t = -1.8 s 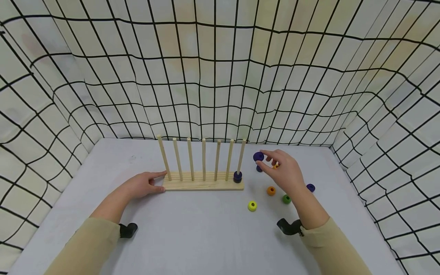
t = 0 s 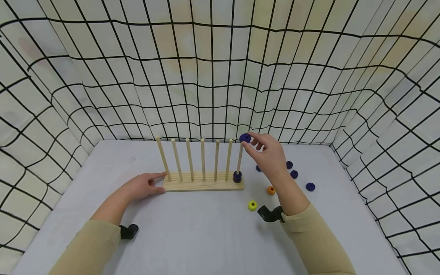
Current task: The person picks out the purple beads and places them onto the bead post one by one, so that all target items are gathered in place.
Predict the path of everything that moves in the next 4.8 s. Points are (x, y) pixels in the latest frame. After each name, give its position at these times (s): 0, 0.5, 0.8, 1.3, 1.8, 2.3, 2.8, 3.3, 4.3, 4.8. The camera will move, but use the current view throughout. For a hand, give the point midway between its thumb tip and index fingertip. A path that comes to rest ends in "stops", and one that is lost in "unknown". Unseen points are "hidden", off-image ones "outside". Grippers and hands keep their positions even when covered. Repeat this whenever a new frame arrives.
purple bead: (245, 138) (243, 139) (243, 140) (243, 140) (243, 141) (243, 142) (238, 171) stops
right hand: (236, 139) (233, 140) (233, 141) (233, 142) (233, 141) (234, 141) (234, 141) (238, 142) (253, 149) (266, 154)

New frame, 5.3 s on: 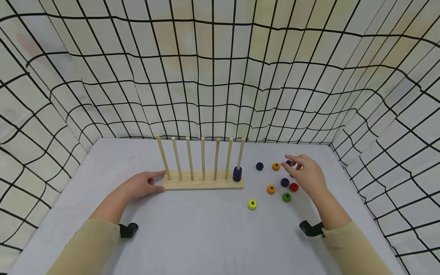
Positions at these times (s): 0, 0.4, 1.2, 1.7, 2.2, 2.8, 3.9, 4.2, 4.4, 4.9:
purple bead: (310, 185) (310, 185) (310, 185) (310, 185) (309, 186) (309, 185) (307, 180) (304, 179) (301, 177) (293, 172)
right hand: (275, 161) (280, 169) (297, 180) (301, 186) (300, 186) (301, 187) (299, 182) (296, 180) (294, 178) (286, 173)

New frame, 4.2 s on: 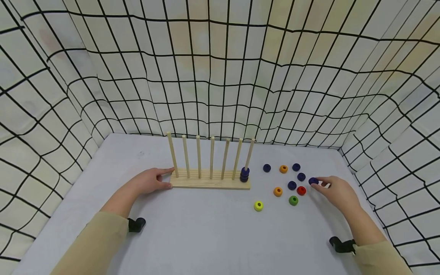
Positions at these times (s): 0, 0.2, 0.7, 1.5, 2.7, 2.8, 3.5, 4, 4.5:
purple bead: (313, 182) (311, 180) (303, 175) (289, 166) (277, 153) (276, 152) (267, 143) (260, 137) (255, 137)
right hand: (304, 183) (302, 181) (294, 176) (280, 168) (269, 154) (267, 152) (258, 143) (251, 138) (247, 138)

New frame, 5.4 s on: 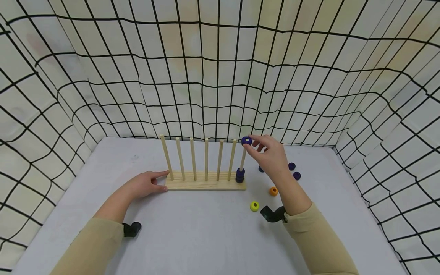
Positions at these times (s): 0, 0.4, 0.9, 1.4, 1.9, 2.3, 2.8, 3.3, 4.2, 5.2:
purple bead: (246, 141) (247, 142) (247, 142) (247, 142) (241, 168) stops
right hand: (238, 141) (238, 141) (238, 141) (238, 142) (238, 141) (240, 141) (245, 143) (251, 147) (265, 160) (282, 179)

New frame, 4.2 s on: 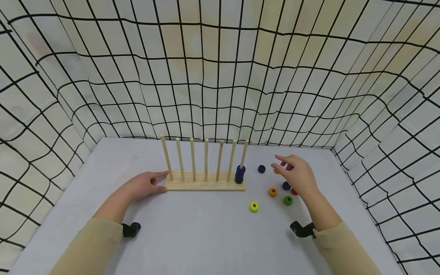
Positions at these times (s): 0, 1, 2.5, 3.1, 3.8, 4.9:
purple bead: (286, 186) (286, 186) (287, 185) (286, 181) (284, 175) (274, 166)
right hand: (265, 161) (281, 180) (279, 187) (278, 182) (277, 176) (266, 168)

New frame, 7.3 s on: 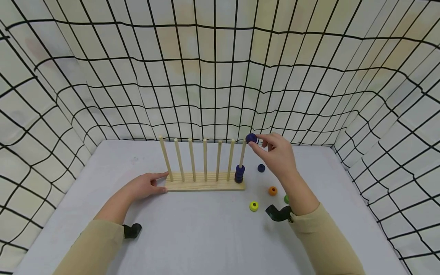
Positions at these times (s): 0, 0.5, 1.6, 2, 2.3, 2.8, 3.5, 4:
purple bead: (252, 138) (248, 138) (245, 142) (245, 142) (245, 142) (245, 141) (241, 164) (241, 164)

